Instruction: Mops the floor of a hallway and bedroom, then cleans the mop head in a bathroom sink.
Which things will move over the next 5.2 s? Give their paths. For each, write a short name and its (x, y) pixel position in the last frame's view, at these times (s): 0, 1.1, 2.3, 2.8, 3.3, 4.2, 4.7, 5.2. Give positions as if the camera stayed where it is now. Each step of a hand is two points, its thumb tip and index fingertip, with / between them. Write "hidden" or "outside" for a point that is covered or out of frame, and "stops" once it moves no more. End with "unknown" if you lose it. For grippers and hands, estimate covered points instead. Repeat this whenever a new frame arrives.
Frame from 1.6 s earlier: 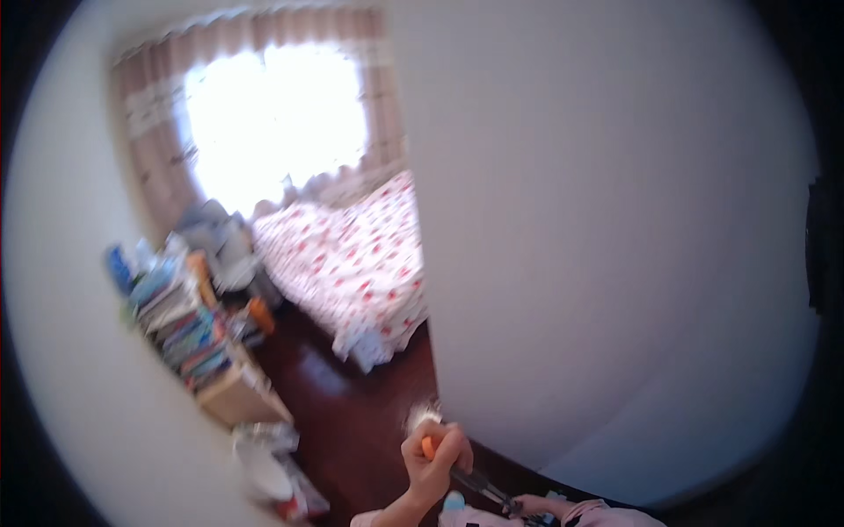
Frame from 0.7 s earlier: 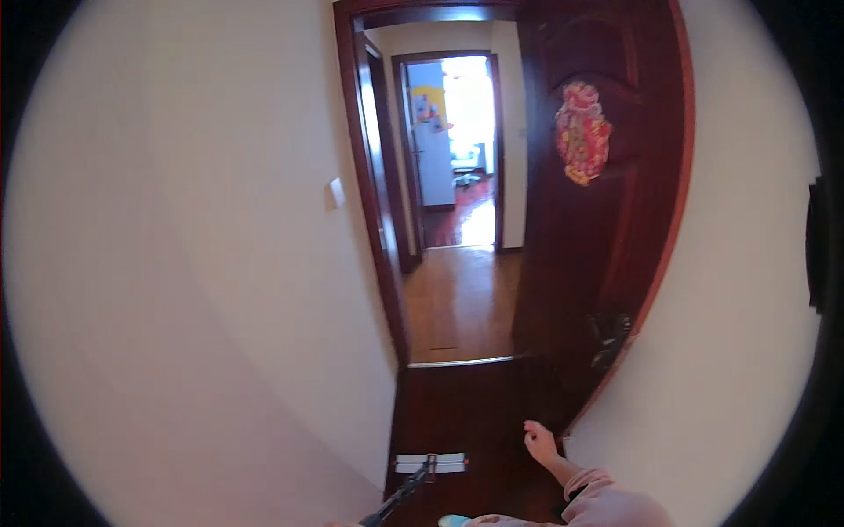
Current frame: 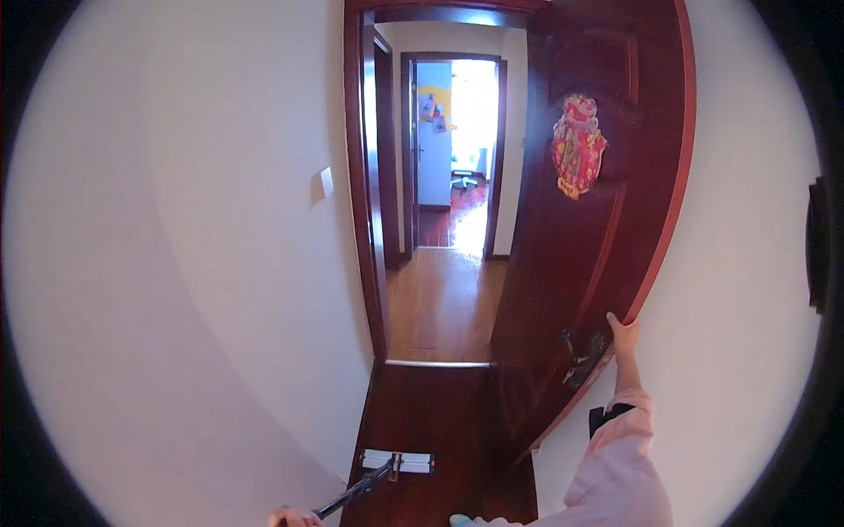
flat mop with metal pole: (361, 487) (342, 513) (338, 503) outside outside outside (414, 504) (413, 497)
dark red wooden door: (585, 233) (567, 229) (466, 271) (414, 278) stops
left hand: (285, 514)/(290, 525) outside outside unknown
right hand: (610, 314)/(625, 303) (591, 314)/(609, 311) outside (384, 516)/(378, 523) (368, 513)/(362, 523) outside (392, 500)/(397, 497) (398, 492)/(406, 487)

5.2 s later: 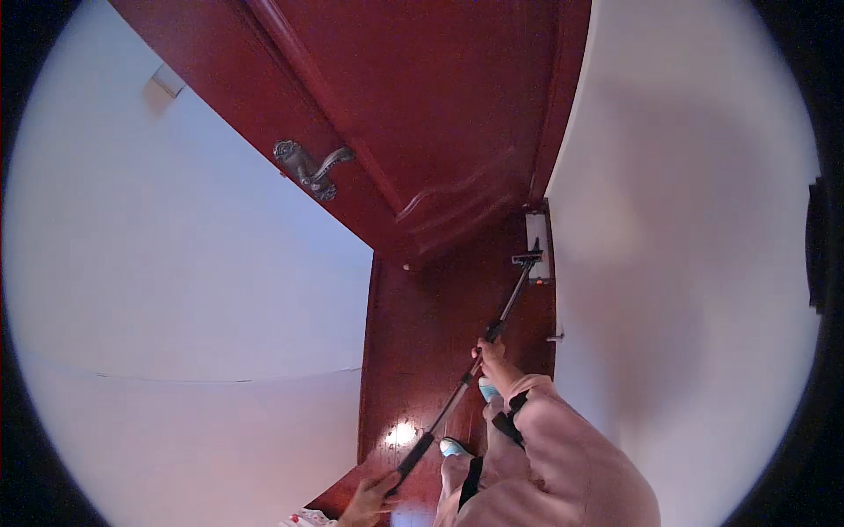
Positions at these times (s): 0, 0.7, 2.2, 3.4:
flat mop with metal pole: (479, 361) (483, 375) (434, 448) (292, 416)
dark red wooden door: (409, 99) (409, 99) (409, 99) (357, 61)
left hand: (388, 473)/(394, 477) (417, 501)/(420, 507) outside (252, 512)/(257, 509)
right hand: (477, 340)/(485, 333) (490, 346)/(496, 344) (455, 420)/(454, 419) (360, 149)/(349, 121)

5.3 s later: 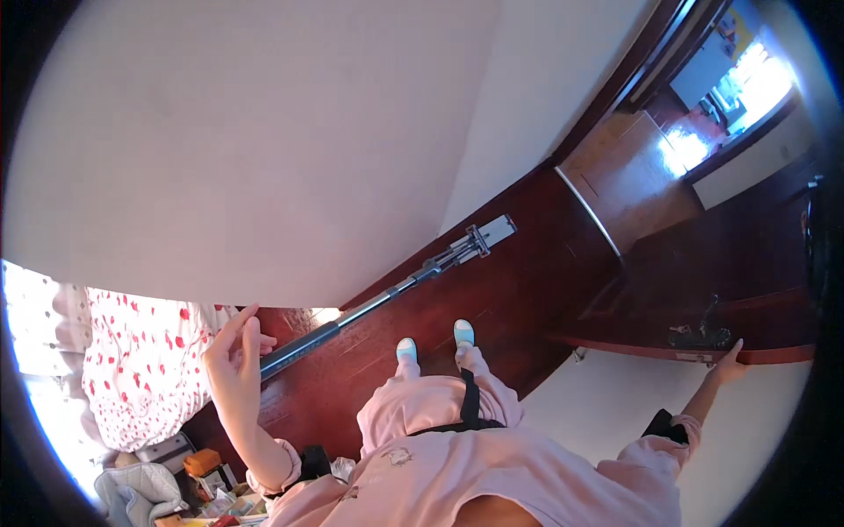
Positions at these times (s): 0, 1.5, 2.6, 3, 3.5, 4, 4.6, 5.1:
flat mop with metal pole: (389, 295) (413, 322) (379, 376) (392, 373) stops
dark red wooden door: (712, 279) (684, 259) stops
left hand: (252, 322)/(254, 308) (340, 413)/(324, 382) (281, 473)/(271, 456) (289, 462)/(275, 439) (291, 450)/(275, 426) (277, 439)/(263, 412) (266, 425)/(251, 401) (264, 425)/(263, 432)
right hand: (742, 337)/(751, 352) (443, 277)/(443, 286) (416, 336)/(423, 337) (432, 328)/(438, 329) (439, 325)/(443, 328) stops

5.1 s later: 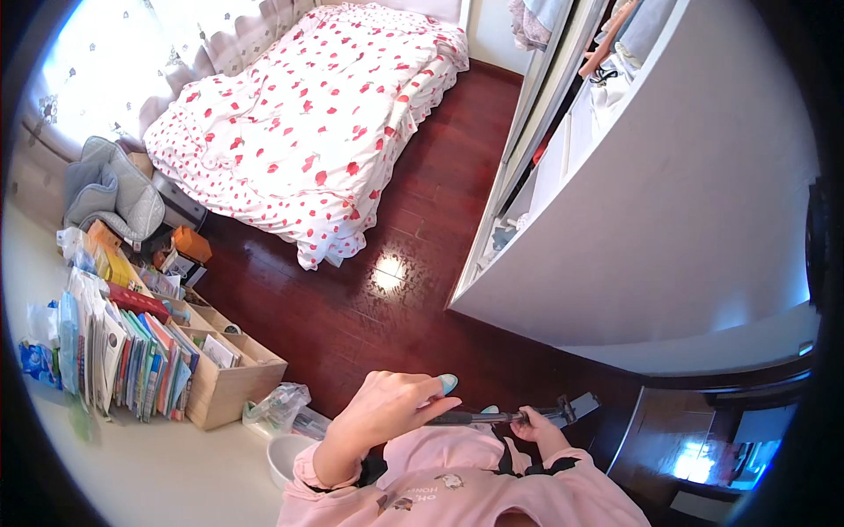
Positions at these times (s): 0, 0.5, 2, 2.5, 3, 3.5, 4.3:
flat mop with metal pole: (505, 418) (492, 421) (282, 403) (294, 236) (377, 137) (418, 64) (452, 32)
left hand: (453, 402)/(432, 400) (435, 405)/(423, 400) unknown
right hand: (521, 407)/(521, 413) (508, 409)/(506, 415) (284, 384)/(288, 389) (323, 232)/(325, 238) (384, 152)/(381, 158) (418, 80)/(420, 84) (446, 48)/(449, 49)

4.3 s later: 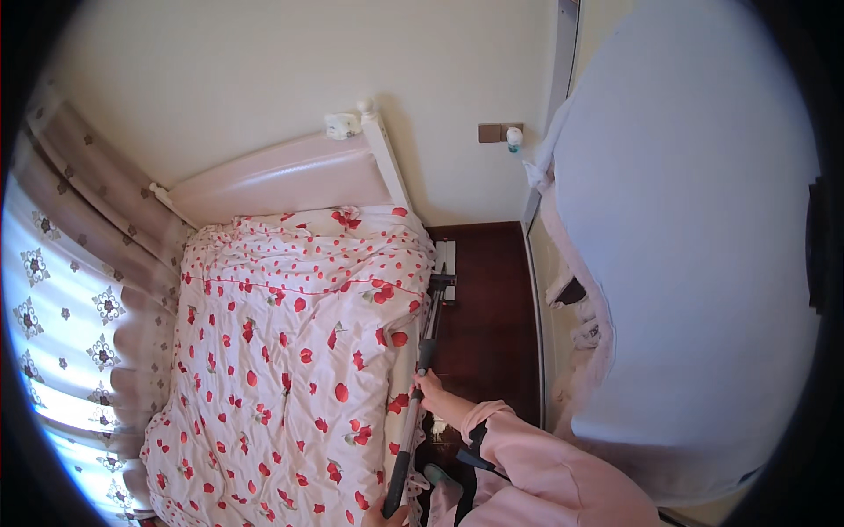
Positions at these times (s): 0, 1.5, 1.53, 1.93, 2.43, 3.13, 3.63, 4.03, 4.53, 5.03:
flat mop with metal pole: (418, 393) (455, 370) (457, 370) (474, 365) (462, 356) (460, 375) (431, 490) outside outside hidden
left hand: (405, 506)/(401, 497) (420, 484)/(417, 472) (423, 483)/(419, 470) (440, 476)/(429, 462) (407, 455)/(401, 430) (396, 459)/(403, 439) outside outside unknown
right hand: (412, 374)/(418, 371) (454, 354)/(459, 352) (456, 354)/(460, 352) (474, 349)/(479, 346) (462, 339)/(467, 337) (462, 346)/(466, 346) (441, 448)/(446, 447) (439, 524)/(443, 523) outside outside

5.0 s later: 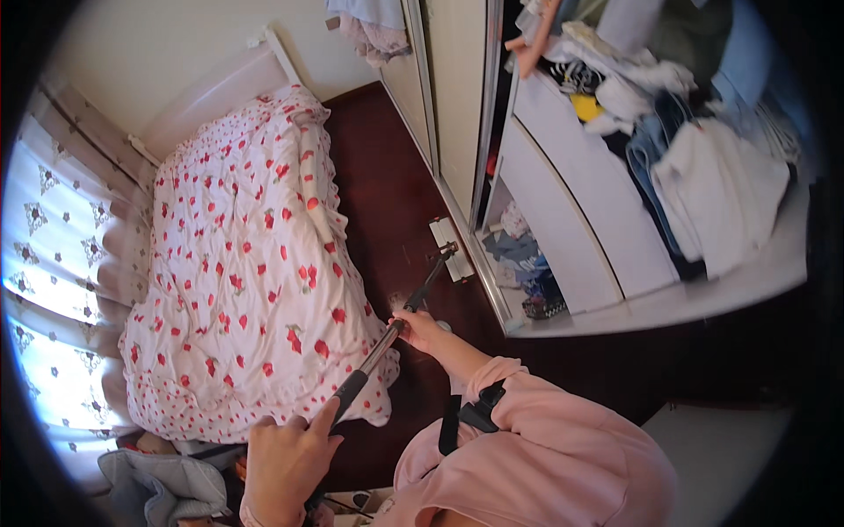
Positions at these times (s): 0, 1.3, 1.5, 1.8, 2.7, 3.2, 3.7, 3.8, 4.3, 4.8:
flat mop with metal pole: (394, 329) (541, 521) (533, 520) (508, 517) (505, 474) (603, 406) (699, 321) (700, 317) (643, 357) (619, 395)
right hand: (398, 312)/(400, 313) (500, 496)/(502, 497) (495, 495)/(497, 497) (478, 490)/(483, 490) (494, 449)/(502, 447) (588, 391)/(588, 393) (651, 403)/(646, 402) (658, 414)/(654, 414) (606, 403)/(584, 406) (558, 402)/(551, 405)

